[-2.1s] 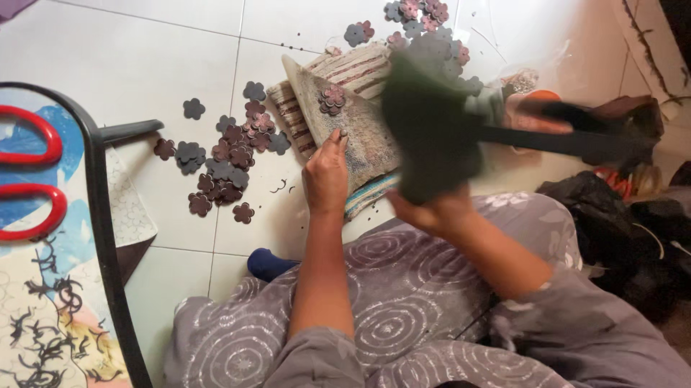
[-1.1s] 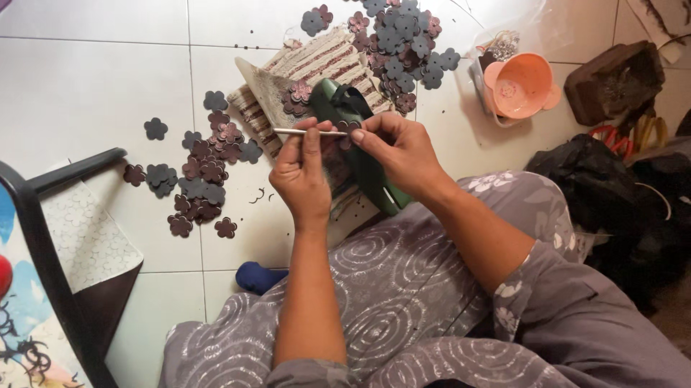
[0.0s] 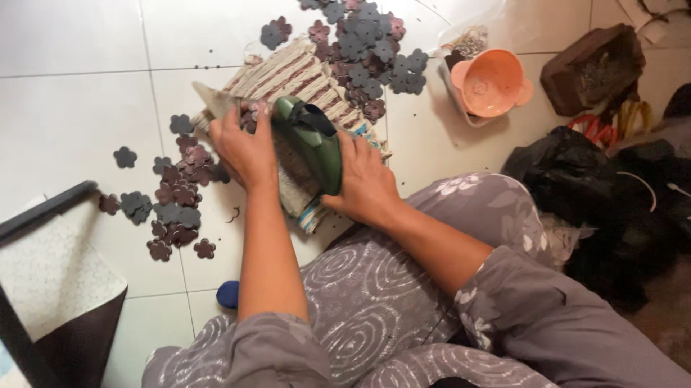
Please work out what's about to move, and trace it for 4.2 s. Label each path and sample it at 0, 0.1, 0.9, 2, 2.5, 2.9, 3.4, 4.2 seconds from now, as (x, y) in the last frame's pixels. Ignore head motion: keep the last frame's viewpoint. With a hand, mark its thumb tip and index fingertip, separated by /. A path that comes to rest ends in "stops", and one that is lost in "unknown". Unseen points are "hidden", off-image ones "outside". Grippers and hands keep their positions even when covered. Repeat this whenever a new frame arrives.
green shoe last: (309, 144) (311, 143) (347, 114) (344, 114) (355, 114) (293, 165) (459, 115) (305, 157)
thin metal hole punch: (239, 110) (239, 110) (262, 163) (261, 162) (284, 158) (286, 154) (288, 148) hidden
brown leather flower cutout: (253, 112) (254, 113) (283, 164) (284, 164) hidden hidden hidden hidden
left hand: (261, 109)/(242, 107) (264, 110)/(244, 106) (281, 164)/(268, 162) (274, 158)/(272, 155) (284, 156)/(278, 148) (288, 158)/(283, 148) (292, 151)/(282, 138) (288, 148)/(282, 139)
right hand: (325, 201)/(343, 130) (327, 199)/(344, 130) (346, 138)/(346, 133) (342, 147)/(348, 127) (363, 195)/(356, 131) (330, 213)/(316, 148) (358, 223)/(386, 115) (332, 208)/(337, 141)

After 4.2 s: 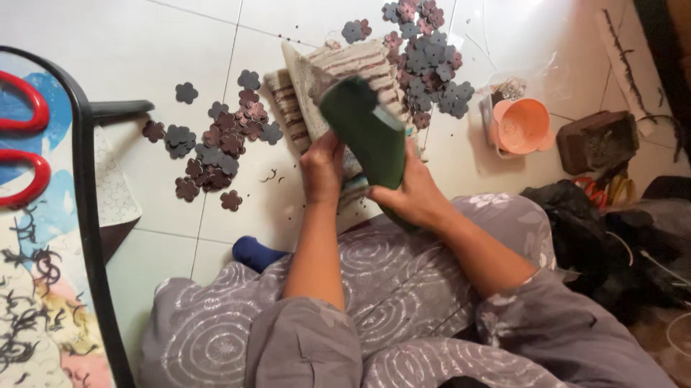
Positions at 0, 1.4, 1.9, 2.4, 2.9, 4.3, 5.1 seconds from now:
green shoe last: (369, 138) (379, 144) (382, 128) (382, 127) (383, 125) (381, 128) (540, 90)
thin metal hole punch: hidden (295, 111) (301, 93) (305, 122) (304, 115) (328, 122) (334, 122)
brown leather flower cutout: (319, 99) (319, 99) (325, 105) (331, 136) (335, 133) (335, 133) hidden
left hand: (343, 132)/(340, 122) (306, 113)/(305, 107) (316, 103)/(309, 100) (320, 129)/(311, 129) (317, 116)/(313, 105) (334, 125)/(334, 117) (338, 125)/(334, 116)
right hand: (376, 191)/(400, 133) (393, 135)/(445, 92) (378, 164)/(405, 122) (374, 165)/(408, 119) (370, 167)/(408, 119) (372, 178)/(409, 119) (436, 181)/(478, 103)

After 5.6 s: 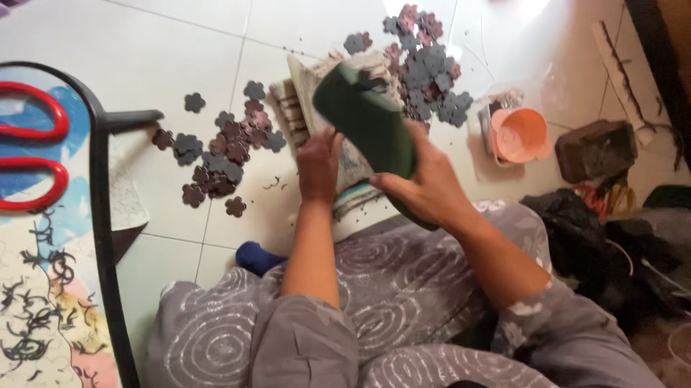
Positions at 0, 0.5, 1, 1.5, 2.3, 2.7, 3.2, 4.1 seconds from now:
green shoe last: (369, 127) (367, 135) (364, 137) (376, 131) (377, 141) (393, 122) (437, 102) (422, 109)
thin metal hole punch: hidden hidden hidden (323, 117) (297, 118) (315, 90) (311, 97) (310, 132)
brown leather flower cutout: (339, 100) (339, 100) (339, 100) (339, 100) (339, 100) (339, 100) (340, 103) (330, 141)
left hand: (340, 135)/(336, 125) (340, 137)/(338, 126) (339, 138)/(337, 130) (338, 115)/(335, 108) (299, 119)/(308, 114) (330, 97)/(322, 87) (329, 106)/(322, 103) (309, 130)/(307, 125)
right hand: (376, 180)/(397, 120) (376, 182)/(395, 135) (376, 187)/(394, 135) (371, 151)/(399, 111) (379, 157)/(419, 107) (396, 157)/(412, 130) (431, 121)/(423, 128) (418, 124)/(412, 128)

